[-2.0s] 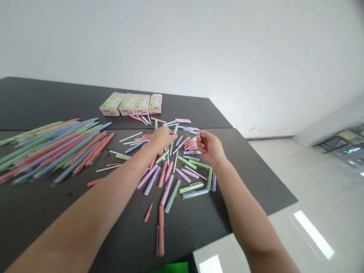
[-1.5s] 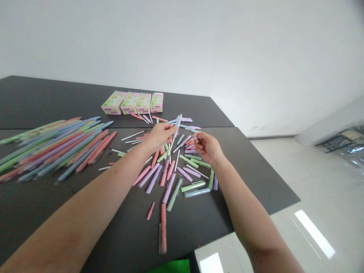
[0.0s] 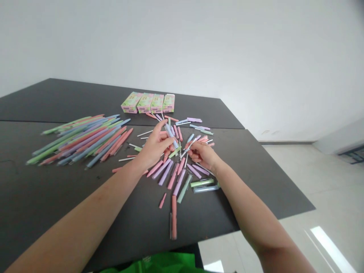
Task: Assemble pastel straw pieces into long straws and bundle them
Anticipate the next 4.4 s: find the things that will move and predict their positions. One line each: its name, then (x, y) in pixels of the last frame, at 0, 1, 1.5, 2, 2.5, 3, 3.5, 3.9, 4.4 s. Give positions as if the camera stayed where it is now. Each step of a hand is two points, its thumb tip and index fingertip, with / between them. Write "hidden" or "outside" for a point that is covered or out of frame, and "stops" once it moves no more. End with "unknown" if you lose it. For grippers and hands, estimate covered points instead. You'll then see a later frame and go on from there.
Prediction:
light blue straw piece: (171, 136) (165, 147) (168, 156) (169, 158) (171, 159) hidden hidden hidden hidden
left hand: (177, 140)/(171, 121) (171, 148)/(166, 137) (171, 156)/(169, 155) (169, 160)/(170, 159) (170, 157)/(173, 157) (178, 163)/(181, 160) (173, 158)/(177, 159) (174, 156)/(176, 157) (171, 155)/(174, 154)
right hand: (190, 149)/(188, 148) (191, 149)/(188, 145) (187, 160)/(184, 158) (182, 165)/(178, 166) (182, 164)/(176, 162) (181, 160)/(176, 155) (181, 152)/(176, 156) (181, 154)/(178, 152) (181, 153)/(181, 153)

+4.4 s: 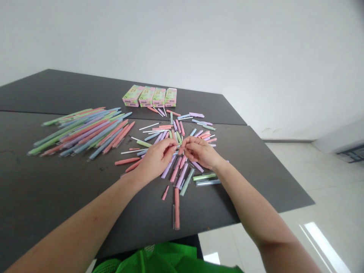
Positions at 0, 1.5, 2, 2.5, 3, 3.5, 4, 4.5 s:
light blue straw piece: hidden (176, 147) (173, 151) (170, 154) (172, 157) (171, 145) stops
left hand: (174, 148)/(177, 148) (178, 149)/(182, 147) (180, 152)/(178, 151) (167, 144)/(169, 143) (173, 160)/(172, 156) (169, 147)/(171, 147) (169, 145)/(171, 144) (168, 145)/(171, 143)
right hand: (184, 146)/(184, 146) (184, 144)/(183, 146) (182, 147)/(179, 147) (190, 137)/(192, 140) (189, 139)/(191, 138) (187, 142)/(182, 139) (185, 146)/(184, 145) (185, 147)/(185, 146)

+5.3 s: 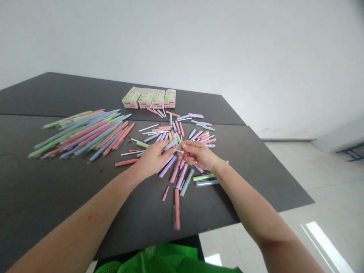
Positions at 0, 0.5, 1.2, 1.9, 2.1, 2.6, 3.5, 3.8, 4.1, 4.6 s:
light blue straw piece: (171, 145) (171, 145) (171, 145) (176, 148) (176, 148) (176, 149) (177, 148) (177, 148) (177, 149) (172, 141)

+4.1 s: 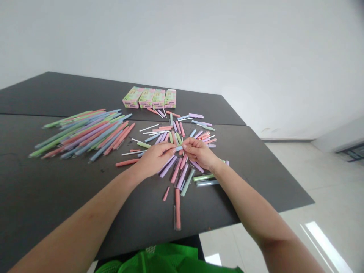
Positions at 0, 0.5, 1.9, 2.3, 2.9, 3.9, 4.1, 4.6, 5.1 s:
light blue straw piece: (177, 149) (173, 141) (165, 140) (172, 140) (176, 146) (176, 145) (176, 145) (173, 143) (172, 149)
thin white stick: hidden hidden (179, 153) (183, 147) (191, 137) (190, 138) (190, 138) (188, 154) (185, 153)
left hand: (176, 150)/(180, 151) (175, 143)/(173, 153) (174, 144)/(174, 147) (176, 143)/(177, 148) (177, 146)/(176, 154) (176, 148)/(179, 149) (175, 147)/(179, 148) (176, 146)/(179, 147) (171, 139)/(169, 137)
right hand: (183, 145)/(185, 147) (183, 146)/(184, 144) (177, 155)/(177, 154) unknown

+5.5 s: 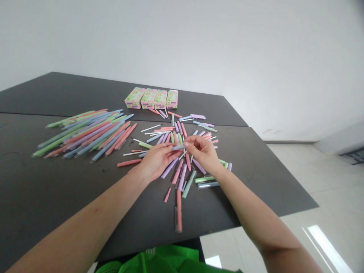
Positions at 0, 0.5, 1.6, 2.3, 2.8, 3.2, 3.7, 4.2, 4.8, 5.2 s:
light blue straw piece: (178, 148) (181, 148) (187, 144) (182, 151) (184, 147) (194, 140) (186, 138) (178, 142) stops
left hand: (175, 148)/(176, 145) (177, 151)/(182, 147) (178, 151)/(182, 149) (177, 152)/(183, 148) (177, 153)/(184, 147) (176, 149)/(181, 143) (173, 140)/(173, 137) (169, 136)/(168, 132) (170, 137)/(169, 132) (171, 138)/(173, 134)
right hand: (184, 145)/(184, 144) (189, 142)/(181, 142) (200, 133)/(196, 135) (188, 147)/(185, 143) (194, 140)/(191, 139) (200, 134)/(198, 135) (194, 139)/(196, 140) (189, 145)/(189, 144) (187, 145)/(187, 144) (184, 146)/(181, 143)

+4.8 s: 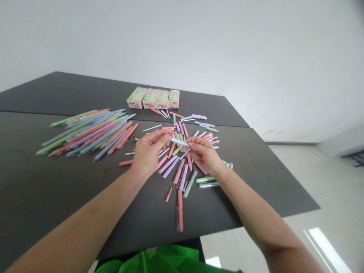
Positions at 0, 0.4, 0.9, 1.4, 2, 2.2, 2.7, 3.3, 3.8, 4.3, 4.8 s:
light blue straw piece: (179, 142) (178, 142) (177, 143) (171, 138) (170, 141) (169, 141) (175, 143) (178, 147) (181, 149) (181, 148) (171, 148)
thin white stick: (186, 153) (186, 153) (186, 153) (186, 153) (186, 153) (189, 146) (196, 141) (195, 139) (194, 141) (194, 140) (191, 143)
left hand: (172, 137)/(171, 132) (172, 138)/(175, 134) (173, 138)/(177, 135) (180, 142)/(181, 140) (175, 139)/(178, 140) (175, 139)/(178, 143) (180, 147)/(183, 144) (182, 149)/(186, 145) (185, 152)/(190, 149) (183, 151)/(187, 153) (174, 138)/(173, 132)
right hand: (189, 145)/(188, 144) (186, 146)/(182, 143) (183, 148)/(179, 153) (190, 142)/(186, 144) (192, 151)/(187, 152) (192, 147)/(189, 147) (199, 141)/(194, 140) (198, 137)/(192, 138) (193, 139)/(189, 143) (196, 136)/(192, 142) (186, 146)/(187, 155)

